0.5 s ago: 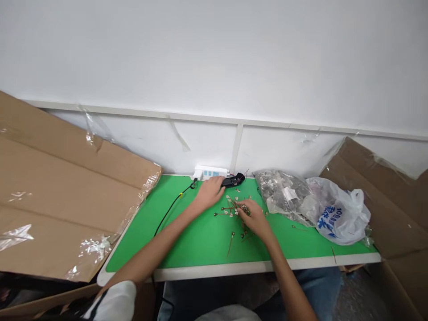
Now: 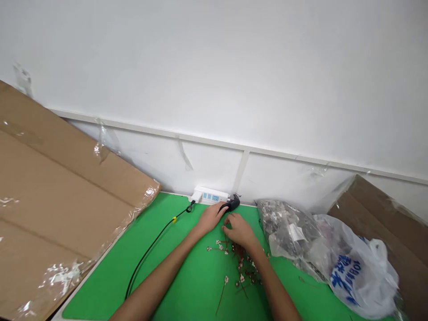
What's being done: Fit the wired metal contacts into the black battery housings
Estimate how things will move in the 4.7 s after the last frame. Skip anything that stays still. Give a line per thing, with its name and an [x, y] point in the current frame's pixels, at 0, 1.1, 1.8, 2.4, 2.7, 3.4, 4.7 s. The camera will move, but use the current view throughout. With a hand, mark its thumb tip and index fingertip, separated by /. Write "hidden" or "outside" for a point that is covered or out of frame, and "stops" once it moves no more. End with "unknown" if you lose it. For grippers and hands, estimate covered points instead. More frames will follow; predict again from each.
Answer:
black battery housing: [230, 204] [220, 208] [222, 210] [224, 212] [223, 212] [226, 214] [227, 214]
right hand: [226, 227]/[227, 225] [231, 219]/[230, 211] [234, 215]/[233, 214] [233, 216]/[231, 215] [231, 220]/[227, 217] [231, 221]/[228, 220] [231, 222]/[228, 220]

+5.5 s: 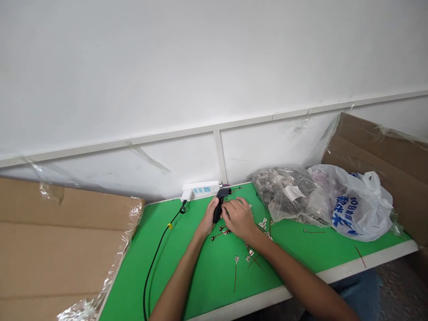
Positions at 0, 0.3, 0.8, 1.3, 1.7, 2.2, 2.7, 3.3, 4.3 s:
black battery housing: [219, 203] [218, 204] [220, 204] [220, 203] [222, 202] [221, 200] [224, 201] [220, 210] [225, 212]
metal contact with red wire: hidden hidden hidden hidden hidden [223, 202] hidden hidden [227, 223]
left hand: [219, 199]/[223, 200] [217, 198]/[222, 204] [219, 199]/[223, 201] [221, 199]/[225, 198] [222, 198]/[226, 201] [212, 197]/[220, 189] [221, 211]/[220, 193] [222, 216]/[216, 200] [226, 211]/[224, 196]
right hand: [224, 210]/[222, 209] [224, 210]/[222, 209] [224, 209]/[222, 209] [225, 210]/[222, 211] [226, 208]/[224, 210] [225, 204]/[225, 204] [227, 201]/[227, 200] [223, 209]/[224, 210] [230, 211]/[224, 199]

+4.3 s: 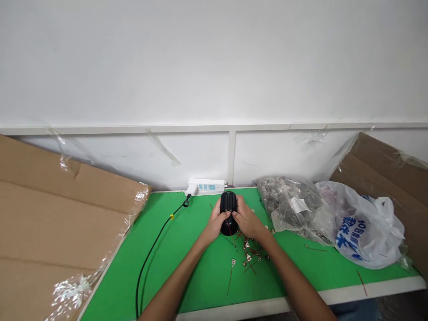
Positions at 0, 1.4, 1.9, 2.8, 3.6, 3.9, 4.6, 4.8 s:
black battery housing: [229, 212] [228, 217] [229, 217] [224, 205] [229, 208] [230, 209] [221, 204] [222, 206]
metal contact with red wire: [229, 223] [230, 227] [230, 227] hidden hidden hidden [226, 212] [226, 216]
left hand: [229, 212]/[229, 196] [233, 215]/[234, 202] [234, 215]/[234, 204] [225, 207]/[223, 194] [235, 220]/[232, 199] [234, 218]/[231, 199] [220, 202]/[222, 191] [223, 205]/[225, 193]
right hand: [234, 212]/[230, 199] [233, 217]/[232, 210] [233, 217]/[232, 210] [237, 201]/[234, 203] [232, 204]/[232, 207] [232, 203]/[231, 207] [242, 194]/[232, 200] [232, 201]/[221, 213]

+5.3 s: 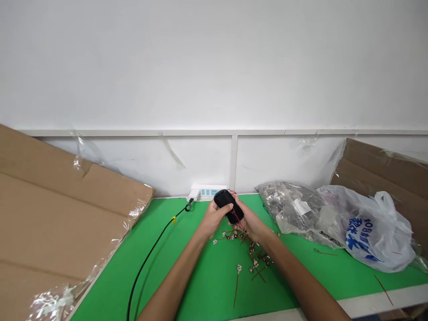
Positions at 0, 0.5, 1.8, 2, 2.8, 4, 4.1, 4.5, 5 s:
black battery housing: [229, 206] [228, 205] [240, 188] [224, 180] [217, 193] [225, 194] [227, 194] stops
small metal contact plate: hidden hidden hidden hidden [252, 213] [232, 211] [233, 212] [233, 215] [234, 216]
left hand: [234, 205]/[232, 194] [234, 205]/[231, 194] [234, 187]/[236, 193] [226, 186]/[225, 187] [219, 198]/[219, 198] [233, 211]/[229, 197] [235, 212]/[231, 197] [236, 214]/[233, 199] [237, 215]/[234, 199]
right hand: [237, 197]/[227, 203] [235, 199]/[225, 206] [253, 190]/[257, 178] [255, 195]/[255, 190] [255, 214]/[252, 216] [234, 210]/[236, 208] stops

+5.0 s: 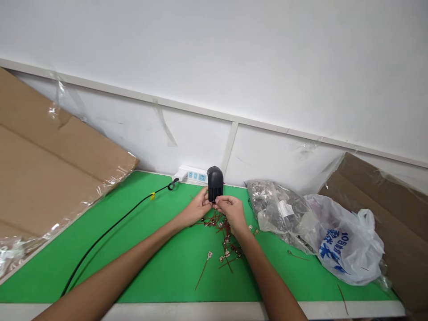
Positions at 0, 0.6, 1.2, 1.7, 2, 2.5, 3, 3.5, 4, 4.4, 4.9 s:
left hand: [218, 204]/[218, 189] [218, 203]/[219, 188] [219, 204]/[217, 190] [218, 202]/[217, 189] [218, 203]/[219, 191] [214, 203]/[216, 185] [218, 204]/[215, 188] [217, 205]/[216, 191] [218, 203]/[217, 188] [220, 206]/[219, 190] [220, 207]/[219, 198]
right hand: [216, 199]/[217, 199] [215, 200]/[216, 199] [216, 200]/[217, 200] [218, 199]/[225, 193] [218, 201]/[219, 198] [219, 200]/[220, 198] [219, 201]/[220, 198] [217, 201]/[219, 198] [223, 206]/[223, 203] [222, 207]/[224, 205] [220, 208]/[223, 208]

